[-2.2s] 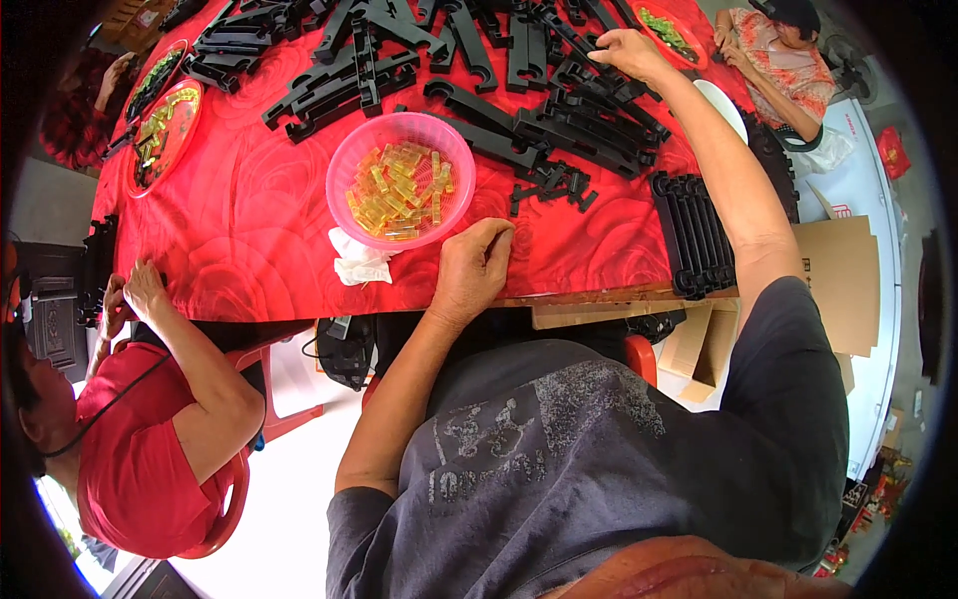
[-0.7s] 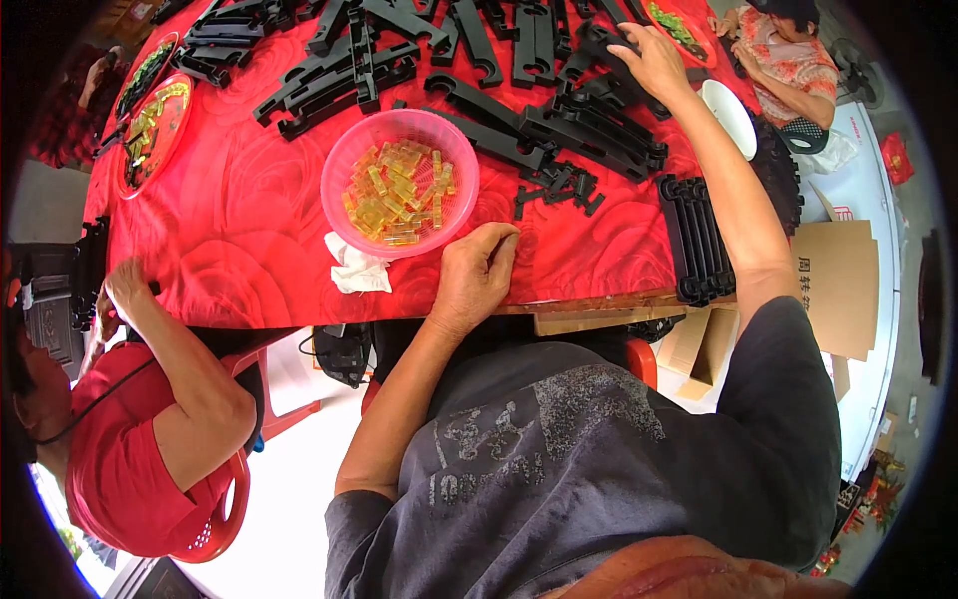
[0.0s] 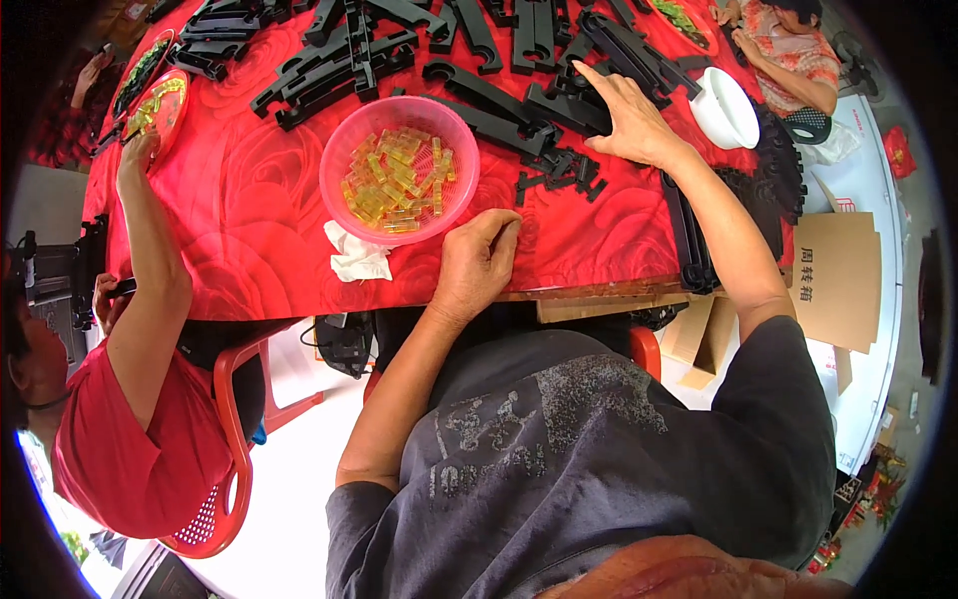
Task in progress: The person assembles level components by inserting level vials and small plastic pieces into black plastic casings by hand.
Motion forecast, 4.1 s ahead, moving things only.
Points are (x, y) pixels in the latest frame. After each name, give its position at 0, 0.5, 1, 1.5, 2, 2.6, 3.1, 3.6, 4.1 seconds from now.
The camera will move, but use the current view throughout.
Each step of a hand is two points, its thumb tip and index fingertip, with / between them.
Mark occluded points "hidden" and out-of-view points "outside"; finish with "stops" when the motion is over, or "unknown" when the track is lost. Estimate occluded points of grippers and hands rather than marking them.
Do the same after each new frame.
black plastic level casing: hidden hidden hidden hidden hidden (667, 66) (602, 139) (618, 161) (620, 179)
bunch of black plastic casings: (581, 109) (608, 69) (636, 82) stops
pair of black plastic casings: (486, 111) (486, 111) (479, 104) (572, 46) (575, 88) stops
right hand: (596, 137)/(581, 60) (604, 69)/(606, 21) (484, 138)/(476, 79) (570, 61)/(569, 12) (620, 41)/(620, 25) (674, 45)/(679, 28) (608, 129)/(585, 121) (619, 156)/(591, 136) (625, 166)/(582, 148)

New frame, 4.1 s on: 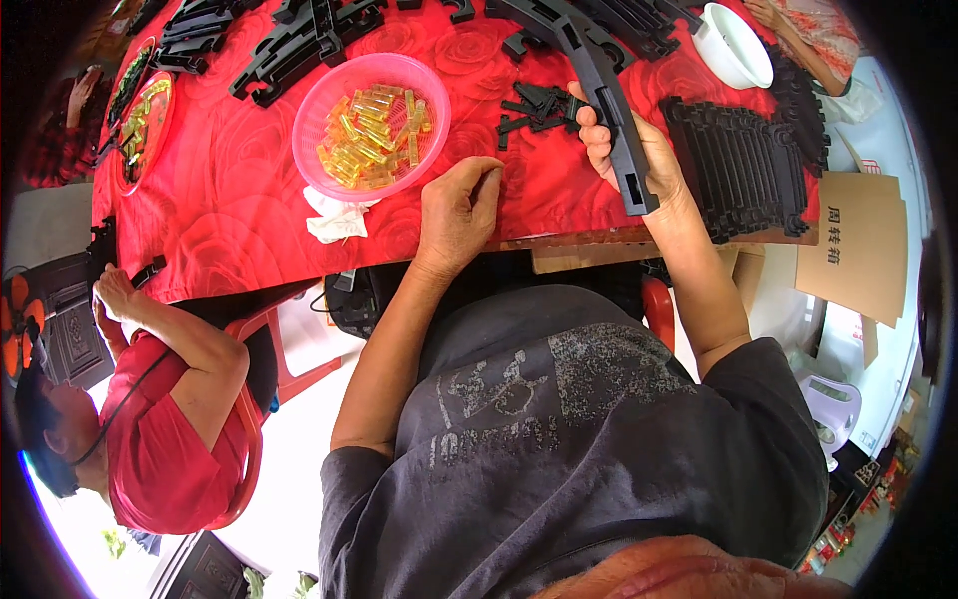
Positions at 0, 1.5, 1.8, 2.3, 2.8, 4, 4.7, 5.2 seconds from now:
black plastic level casing: (612, 114) (589, 116) (586, 114) (563, 99) (540, 86) (384, 7) (380, 20) (392, 24)
right hand: (615, 99)/(567, 84) (595, 126)/(578, 100) (591, 125)/(575, 98) unknown

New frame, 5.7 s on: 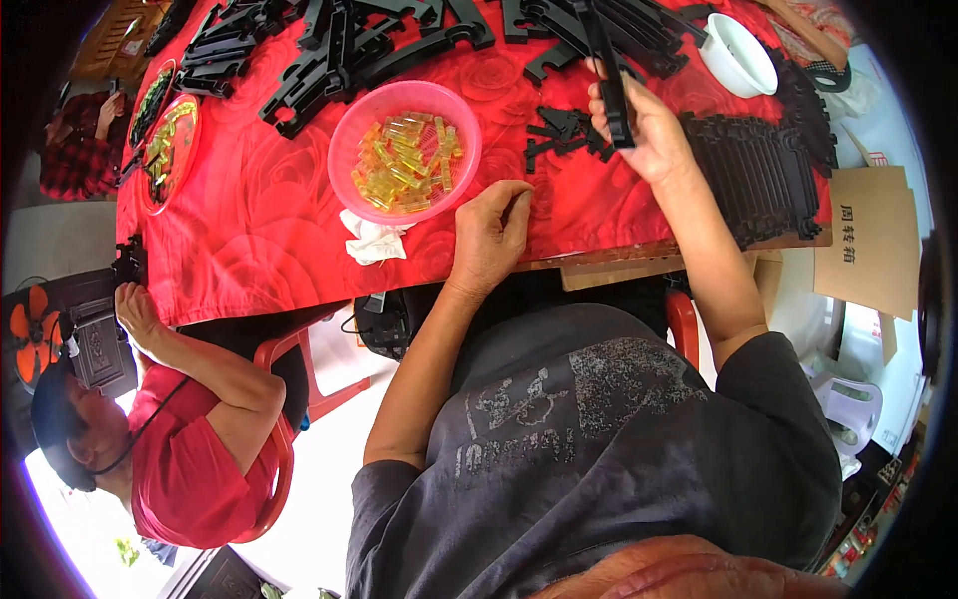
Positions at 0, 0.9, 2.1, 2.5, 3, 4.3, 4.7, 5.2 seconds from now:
black plastic level casing: (606, 72) (644, 139) (614, 186) (606, 185) (600, 190) (598, 193) (603, 196) (612, 195)
left hand: (526, 200)/(526, 192) (523, 202)/(524, 194) (449, 128)/(432, 135) (445, 125)/(429, 127) (579, 163)/(573, 148) (589, 192)/(587, 177) (592, 199)/(596, 174) (598, 204)/(604, 174)
right hand: (627, 69)/(592, 67) (662, 143)/(630, 144) (631, 186)/(608, 190) (620, 184)/(600, 187) (614, 184)/(588, 187) (616, 182)/(593, 186) (623, 186)/(602, 195) (631, 187)/(608, 196)

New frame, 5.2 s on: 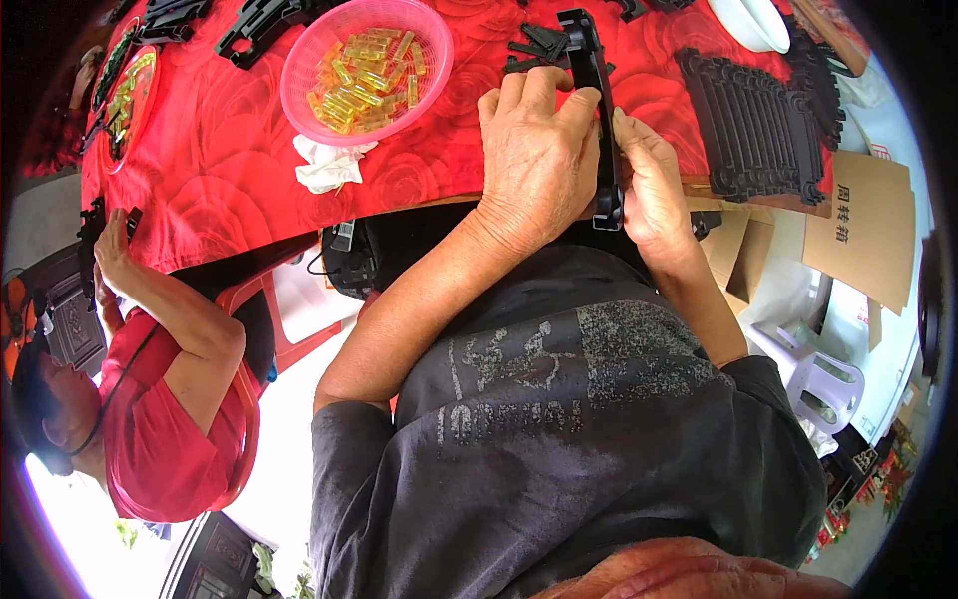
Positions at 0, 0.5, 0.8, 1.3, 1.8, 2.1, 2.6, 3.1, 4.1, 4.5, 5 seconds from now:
black plastic level casing: (600, 118) (599, 120) (605, 124) (613, 123) (624, 125) (626, 121) (627, 122) (625, 120) (608, 176) (615, 172) (616, 178)
left hand: (584, 127)/(592, 93) (588, 133)/(593, 94) (594, 147)/(597, 100) (600, 166)/(600, 104) (610, 180)/(615, 120) (612, 182)/(619, 118) (609, 181)/(616, 110) (603, 184)/(607, 109) (585, 165)/(571, 152) (595, 174)/(588, 159) (597, 179)/(586, 164)
right hand: (622, 114)/(595, 122) (620, 115)/(597, 122) (623, 118)/(600, 114) (635, 120)/(611, 114) (648, 122)/(616, 117) (653, 121)/(619, 114) (650, 124)/(619, 113) (647, 122)/(615, 113) (638, 167)/(606, 157) (648, 176)/(613, 155) (648, 179)/(611, 159)

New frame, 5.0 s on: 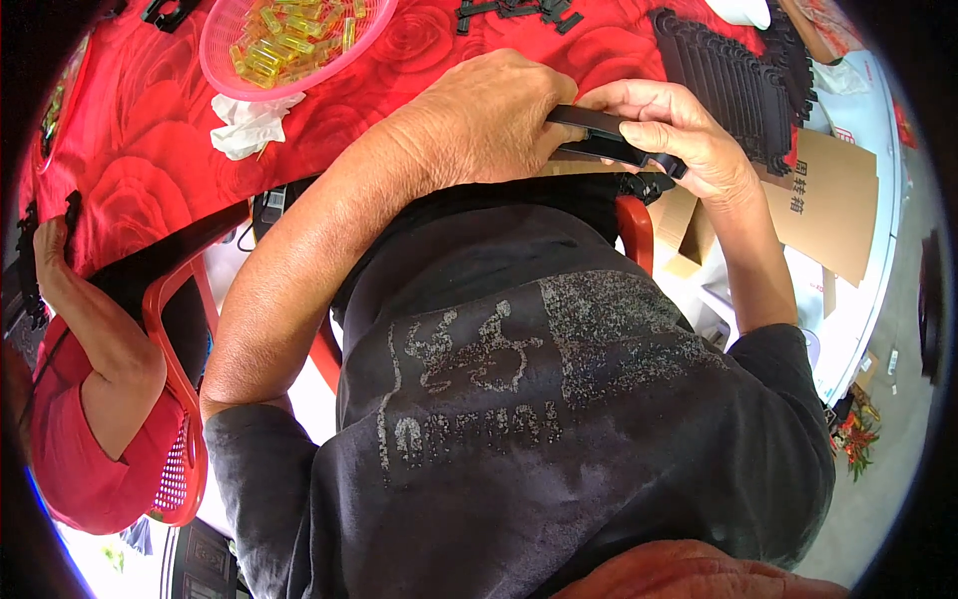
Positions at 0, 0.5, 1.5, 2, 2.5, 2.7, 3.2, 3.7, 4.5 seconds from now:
black plastic level casing: (584, 130) (574, 125) (583, 85) (599, 104) (593, 118) (590, 121) (581, 124) (580, 135) (572, 132)
yellow level vial: hidden hidden (583, 85) hidden hidden hidden (573, 134) stops
left hand: (561, 131)/(548, 114) (551, 125)/(549, 112) (549, 91)/(532, 85) (596, 117)/(578, 100) (590, 135)/(578, 133) (584, 133)/(573, 133) (582, 166)/(568, 127) (587, 182)/(566, 154) (570, 161)/(565, 148)
right hand: (623, 134)/(578, 110) (609, 116)/(574, 99) (710, 58)/(624, 42) (669, 51)/(613, 49) (647, 61)/(603, 62) (642, 64)/(598, 65) (648, 58)/(603, 60) (648, 67)/(598, 80) (639, 65)/(596, 78)

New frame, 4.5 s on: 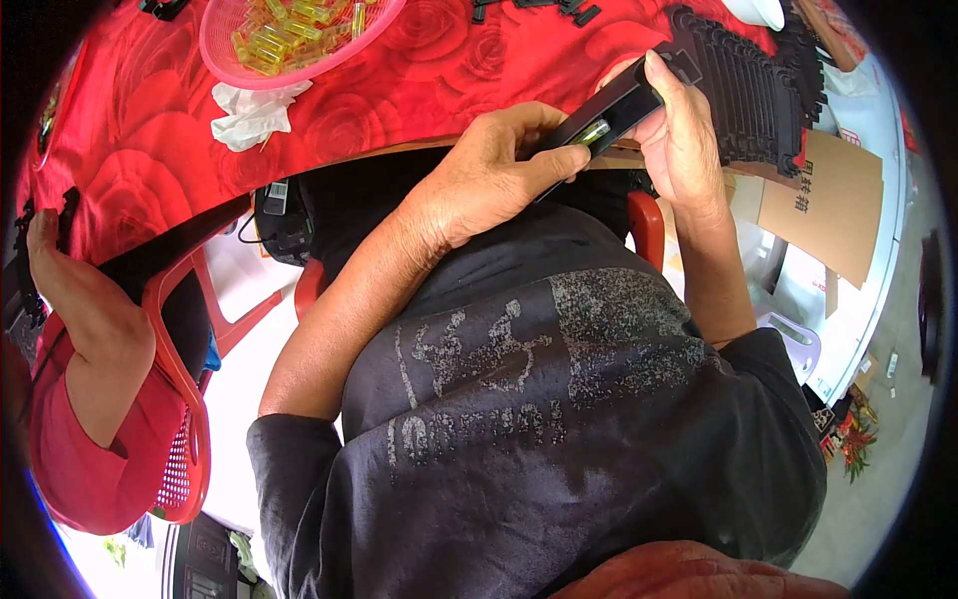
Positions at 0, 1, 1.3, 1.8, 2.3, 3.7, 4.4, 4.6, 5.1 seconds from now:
black plastic level casing: (590, 127) (589, 119) (587, 120) (587, 119) (588, 118) (580, 125) (578, 122) (574, 120) (566, 121)
yellow level vial: (590, 135) (588, 127) (587, 125) (589, 124) (588, 121) (574, 131) (568, 129) stops
left hand: (589, 158)/(581, 143) (581, 136)/(566, 141) (562, 151)/(555, 136) (567, 149)/(551, 138) (578, 128)/(560, 125) (561, 147)/(541, 139) (571, 129)/(544, 130) (571, 126)/(543, 129) (547, 150)/(523, 149)
right hand: (660, 63)/(615, 74) (645, 59)/(609, 71) (660, 58)/(622, 62) (658, 52)/(619, 62) (647, 52)/(613, 60) (628, 59)/(599, 65) (623, 54)/(590, 71) stops

